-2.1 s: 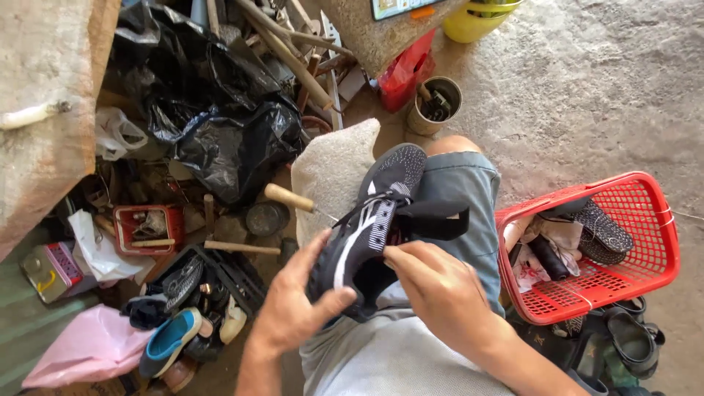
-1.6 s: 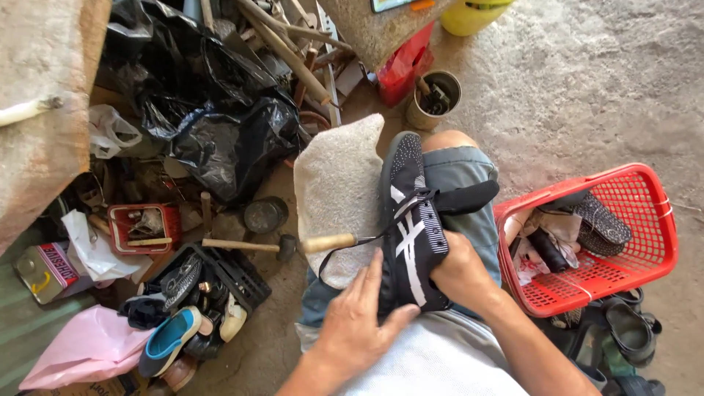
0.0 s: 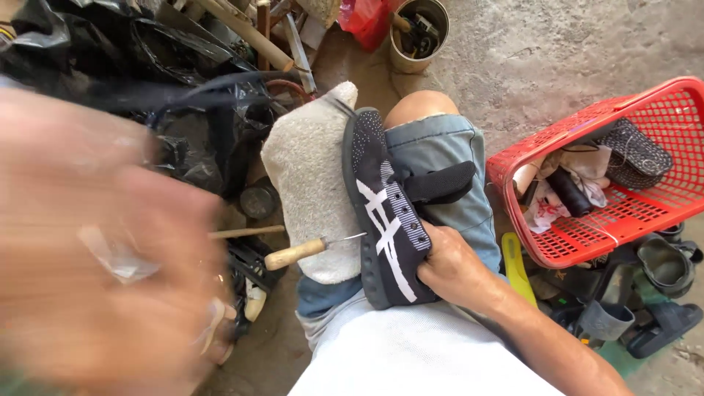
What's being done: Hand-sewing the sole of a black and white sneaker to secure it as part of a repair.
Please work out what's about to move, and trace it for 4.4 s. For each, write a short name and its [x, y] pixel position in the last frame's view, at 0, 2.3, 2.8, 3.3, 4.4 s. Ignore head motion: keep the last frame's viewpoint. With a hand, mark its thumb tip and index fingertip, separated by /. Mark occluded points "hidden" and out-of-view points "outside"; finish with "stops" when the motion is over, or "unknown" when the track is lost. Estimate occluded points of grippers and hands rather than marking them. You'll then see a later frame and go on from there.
black and white sneaker: [387, 215] [377, 234] [377, 234] [387, 225] [374, 340]

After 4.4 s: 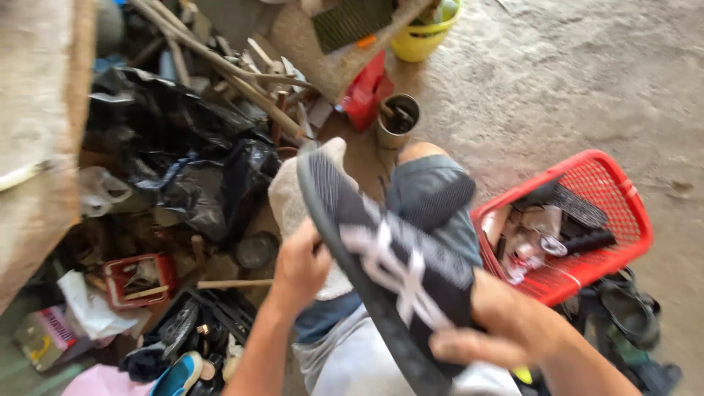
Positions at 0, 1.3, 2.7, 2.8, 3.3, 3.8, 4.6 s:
black and white sneaker: [391, 270] [429, 271] [519, 246] [589, 131] [478, 158] [417, 198] [386, 215]
thin black sewing thread: hidden [308, 162] hidden hidden hidden [331, 229] [331, 229]
left hand: [328, 243]/[334, 242] [322, 151]/[319, 150] [156, 262]/[159, 259] [168, 276]/[168, 269] [250, 287]/[244, 266] [243, 276]/[266, 311] [324, 274]/[328, 246]
right hand: [438, 344]/[429, 320] [460, 337]/[504, 332] [430, 232]/[435, 229] [501, 188]/[507, 186] [485, 203]/[506, 230] [426, 256]/[451, 257] [488, 280]/[483, 259]

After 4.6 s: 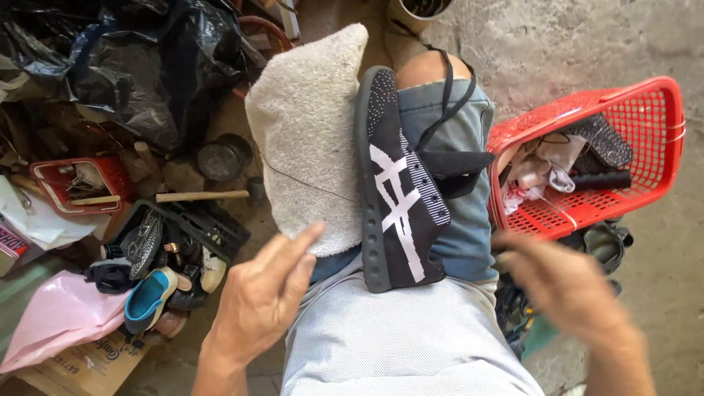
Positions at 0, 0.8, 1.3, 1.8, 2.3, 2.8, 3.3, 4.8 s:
black and white sneaker: [401, 187] [394, 162] [394, 164] [399, 164] [390, 180] [388, 186] [388, 179] [398, 182]
wooden-handled awl: hidden [322, 241] [328, 233] [346, 224] [354, 216] [357, 219] [361, 215] hidden
left hand: [311, 266]/[318, 227] [313, 257]/[349, 228] [323, 248]/[362, 215] [352, 236]/[380, 208] [326, 218]/[344, 213] [338, 227]/[347, 222] [346, 221]/[351, 217] [319, 240]/[321, 237]
right hand: [508, 262]/[507, 233] [387, 250]/[434, 266] [382, 247]/[425, 262] [387, 244]/[409, 246] [425, 237]/[423, 233] [429, 236]/[421, 236] [411, 228]/[413, 228] [647, 224]/[655, 214]

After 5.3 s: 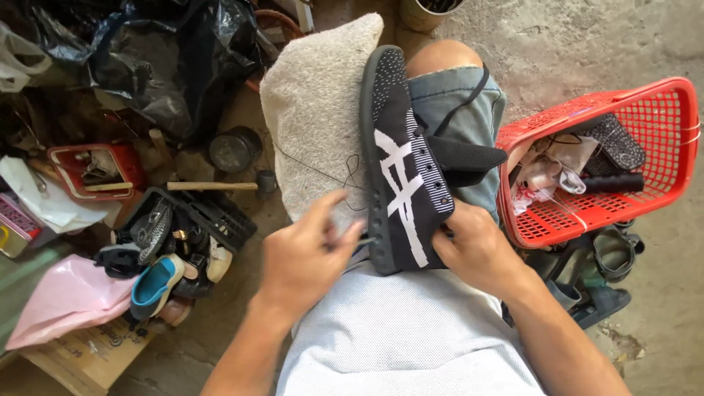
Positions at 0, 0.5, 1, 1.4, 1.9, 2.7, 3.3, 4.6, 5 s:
wooden-handled awl: hidden hidden hidden hidden [345, 252] [389, 281] hidden [363, 221] [355, 221]
thin black sewing thread: [336, 179] [327, 171] [329, 214] [337, 225] [327, 189] [339, 189] hidden [340, 195] [340, 195]
left hand: [349, 221]/[343, 201] [337, 199]/[328, 202] [217, 286]/[221, 280] [164, 313]/[156, 317] [368, 232]/[372, 225] [368, 243]/[389, 217] [264, 243]/[258, 221] [342, 248]/[368, 218] [365, 240]/[386, 212]
right hand: [440, 229]/[426, 225] [432, 219]/[439, 230] [462, 221]/[484, 239] [477, 224]/[503, 242] [540, 239]/[567, 263] [474, 260]/[458, 240] [437, 267]/[444, 228] [395, 244]/[431, 260] [392, 245]/[428, 262]

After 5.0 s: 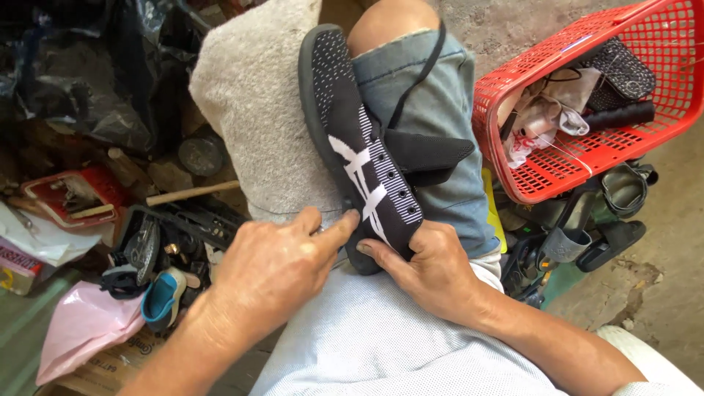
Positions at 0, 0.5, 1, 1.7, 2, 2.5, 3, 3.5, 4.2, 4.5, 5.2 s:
black and white sneaker: [357, 156] [340, 171] [351, 173] [358, 161] [332, 163] [365, 148] [361, 151] [366, 153] [359, 142] [364, 154] [371, 156]
wooden-handled awl: [319, 231] [318, 223] [331, 225] [334, 215] [295, 228] [324, 210] [254, 243] [289, 274] [351, 329] hidden hidden
thin black sewing thread: [292, 212] [292, 212] [292, 212] [292, 212] [293, 213] [295, 214] [298, 214] [304, 206] [280, 219] [286, 213] [299, 216]
left hand: [333, 250]/[351, 215] [289, 232]/[309, 221] [317, 234]/[317, 237] [333, 229]/[323, 227] [309, 238]/[270, 251] [341, 219]/[301, 224] [293, 251]/[225, 265] [299, 246]/[269, 264] [337, 276]/[318, 307] [330, 275]/[300, 313] [263, 321]/[260, 312]
right hand: [364, 249]/[406, 262] [533, 184]/[546, 179] [462, 299]/[450, 294] [405, 225]/[404, 229] [406, 219]/[403, 214] [412, 235]/[408, 247] [403, 228]/[417, 232] [483, 222]/[463, 204] [346, 244]/[404, 253] [364, 250]/[415, 251] [505, 206]/[516, 192]

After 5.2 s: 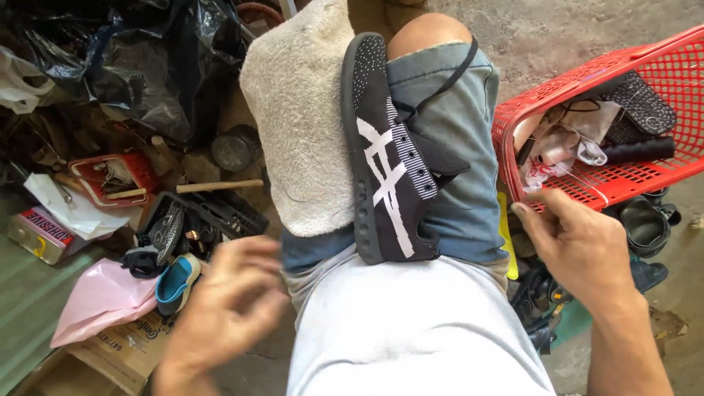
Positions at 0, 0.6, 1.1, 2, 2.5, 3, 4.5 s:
wooden-handled awl: hidden hidden [327, 276] [353, 270] [356, 273] [294, 279] [324, 229]
thin black sewing thread: [319, 201] [336, 202] [333, 223] [486, 241] [477, 262] hidden [333, 204]
left hand: [274, 295]/[272, 287] [215, 249]/[204, 236] [350, 245]/[354, 230] [374, 238]/[378, 226] [377, 242]/[381, 231] [327, 254]/[319, 232] [331, 244]/[358, 211]
right hand: [516, 213]/[528, 201] [424, 223]/[434, 227] [462, 225]/[447, 219] [498, 241]/[493, 252] [480, 263]/[480, 274] [408, 255]/[421, 218] [375, 238]/[430, 252]

